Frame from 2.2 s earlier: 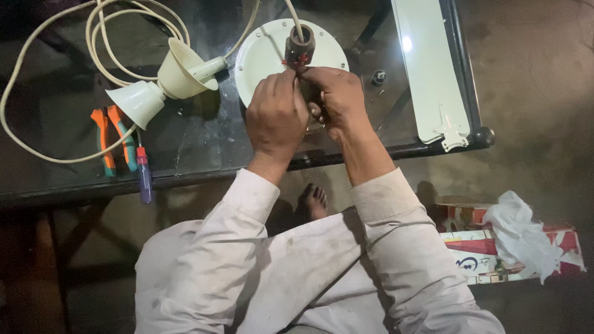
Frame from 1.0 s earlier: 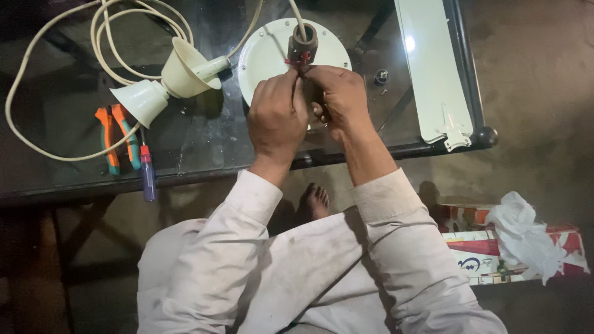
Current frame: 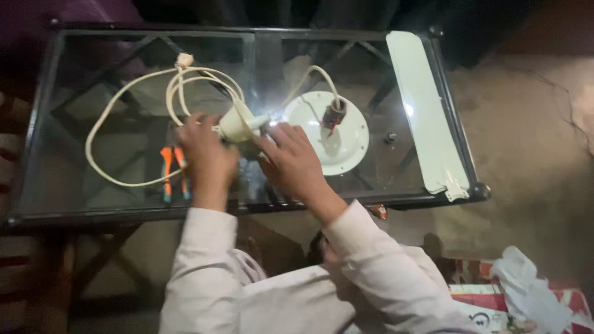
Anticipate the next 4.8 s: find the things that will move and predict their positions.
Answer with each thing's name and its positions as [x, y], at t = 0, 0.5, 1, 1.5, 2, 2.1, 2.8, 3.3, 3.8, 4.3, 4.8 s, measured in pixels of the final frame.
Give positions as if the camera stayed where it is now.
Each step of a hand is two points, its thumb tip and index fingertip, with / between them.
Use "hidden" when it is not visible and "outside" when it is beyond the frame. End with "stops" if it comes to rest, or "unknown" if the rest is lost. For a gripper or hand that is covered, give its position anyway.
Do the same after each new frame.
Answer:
cream bell-shaped fan canopy: [237, 124] [237, 130] [241, 113] [294, 59] [349, 84] [348, 91] [341, 94] [327, 91] [333, 89] [332, 85] [329, 84]
white fan downrod with canopy: [212, 131] [183, 133] [163, 143] [137, 141] [161, 131] [172, 134] [215, 124] stops
left hand: [230, 144]/[218, 118] [225, 125]/[220, 116] [208, 130]/[208, 124] [180, 120]/[181, 111] [197, 114]/[198, 103] [208, 115]/[210, 105] [318, 129]/[311, 117] [316, 120]/[310, 109] [331, 119]/[328, 111] [332, 117]/[330, 111] [314, 115]/[314, 99]
right hand: [263, 162]/[252, 136] [245, 127]/[234, 108] [255, 116]/[240, 91] [313, 57]/[305, 25] [336, 97]/[357, 77] [339, 102]/[357, 86] [342, 101]/[348, 93] [343, 133]/[353, 103] [338, 126]/[355, 104] [339, 121]/[356, 103] [345, 124]/[354, 104]

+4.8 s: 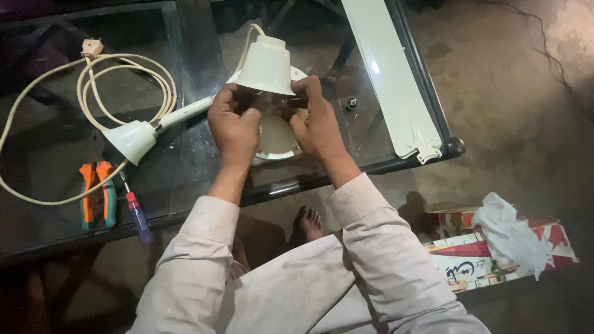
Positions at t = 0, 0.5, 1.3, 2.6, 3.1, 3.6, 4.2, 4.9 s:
left hand: [256, 107]/[251, 88] [271, 101]/[256, 87] [269, 104]/[256, 85] [259, 107]/[259, 78] [254, 112]/[260, 81] [262, 108]/[265, 82] stops
right hand: [294, 111]/[297, 87] [289, 112]/[297, 88] [291, 114]/[296, 87] [284, 102]/[293, 91] [278, 99]/[296, 90] [278, 100]/[298, 91] [279, 105]/[296, 90] [282, 90]/[299, 68]

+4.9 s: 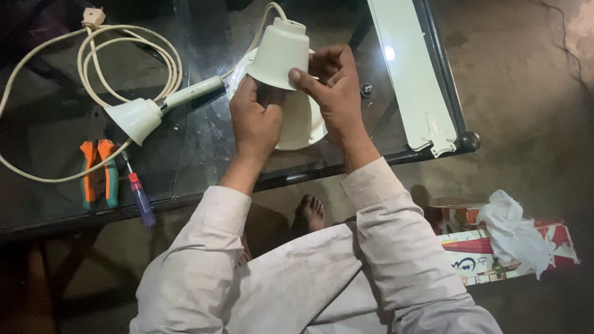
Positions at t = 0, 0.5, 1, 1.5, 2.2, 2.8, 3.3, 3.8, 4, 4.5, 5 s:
cream bell-shaped fan canopy: [281, 56] [283, 75] [283, 78] [285, 78] [289, 78] [290, 75] [288, 78] [290, 79] [290, 78] [294, 76] [301, 73]
left hand: [274, 94]/[275, 68] [268, 98]/[249, 90] [269, 93]/[244, 80] [271, 93]/[259, 64] [289, 116]/[267, 56] [284, 113]/[270, 51] [283, 114]/[267, 52] [299, 89]/[276, 57] [293, 90]/[278, 59] [296, 85]/[287, 63] [300, 74]/[293, 62]
right hand: [296, 78]/[314, 56] [288, 106]/[300, 39] [289, 110]/[299, 45] [292, 108]/[297, 43] [301, 106]/[303, 46] [294, 106]/[300, 44] [291, 106]/[301, 49] [289, 101]/[302, 50] [293, 95]/[303, 53] [298, 99]/[300, 41] [292, 96]/[296, 47]

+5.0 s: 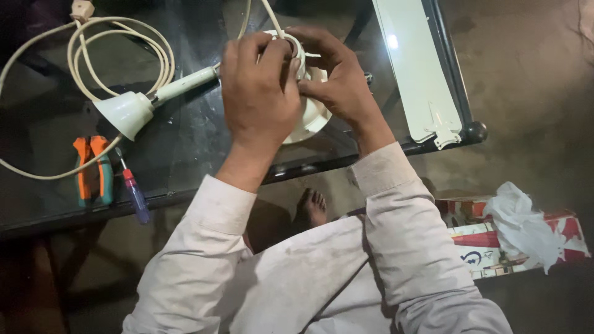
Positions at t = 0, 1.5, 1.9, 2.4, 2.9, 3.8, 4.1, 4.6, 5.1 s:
cream bell-shaped fan canopy: [297, 61] [295, 64] [288, 70] [293, 68] [288, 72] [275, 68] [273, 70] [276, 73] [279, 73]
left hand: [295, 63]/[287, 49] [283, 55]/[283, 50] [275, 58]/[278, 48] [279, 53]/[276, 56] [272, 54]/[275, 54] [257, 57]/[266, 45] [282, 87]/[269, 57] [286, 85]/[276, 63] [278, 80]/[276, 67]
right hand: [289, 87]/[291, 33] [284, 91]/[289, 33] [282, 96]/[294, 35] [282, 93]/[288, 40] [282, 101]/[291, 39] [270, 98]/[290, 42] [278, 94]/[291, 39] [276, 98]/[287, 44] [278, 101]/[288, 43]

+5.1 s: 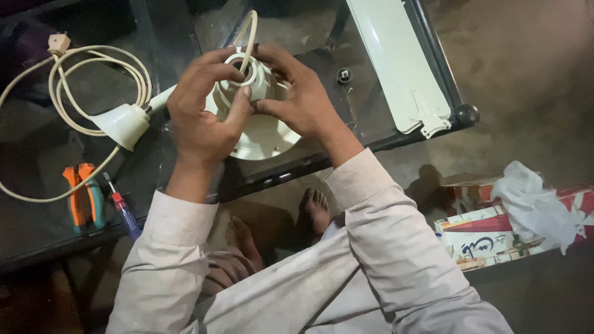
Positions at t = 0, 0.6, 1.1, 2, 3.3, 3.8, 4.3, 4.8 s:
cream bell-shaped fan canopy: [246, 82] [249, 81] [253, 84] [252, 87] [235, 87] stops
small metal screw: hidden hidden [347, 90] [335, 91] [248, 76] [248, 76] [248, 78] [240, 79]
left hand: [244, 89]/[238, 77] [243, 88]/[236, 76] [248, 87]/[240, 73] [242, 87]/[239, 82] [226, 80]/[222, 68] [225, 78]/[221, 72] [225, 77]/[220, 71] [227, 80]/[225, 67]
right hand: [250, 109]/[252, 50] [280, 105]/[281, 41] [349, 88]/[358, 81] [335, 91]/[345, 88] [252, 83]/[254, 67] [252, 86]/[251, 70] stops

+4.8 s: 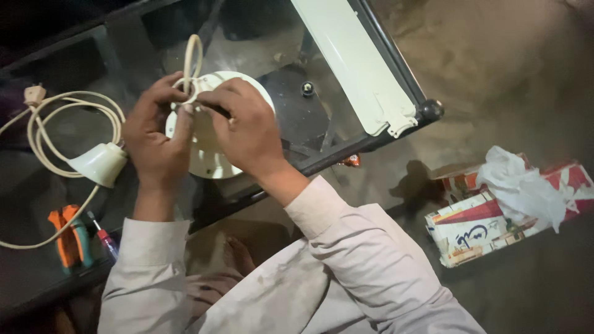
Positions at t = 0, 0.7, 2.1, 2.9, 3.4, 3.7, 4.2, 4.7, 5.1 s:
cream bell-shaped fan canopy: [198, 109] [197, 109] [205, 113] [207, 117] [205, 116] [203, 114] [198, 113] [195, 113] [193, 113]
small metal screw: [197, 104] [204, 103] [215, 99] [214, 102] [220, 101] [220, 101] [216, 100] [214, 100] [210, 102]
left hand: [189, 106]/[185, 95] [196, 113]/[184, 100] [197, 111]/[194, 104] [199, 115]/[197, 109] [201, 116]/[198, 108] [211, 124]/[196, 109] [207, 122]/[192, 107] [201, 119]/[193, 108] [198, 119]/[190, 110]
right hand: [209, 108]/[204, 96] [211, 110]/[207, 99] [220, 104]/[216, 93] [218, 107]/[215, 97] [221, 107]/[217, 99] [222, 111]/[218, 98] [221, 108]/[219, 97] [218, 108]/[214, 97] [215, 107]/[210, 93]

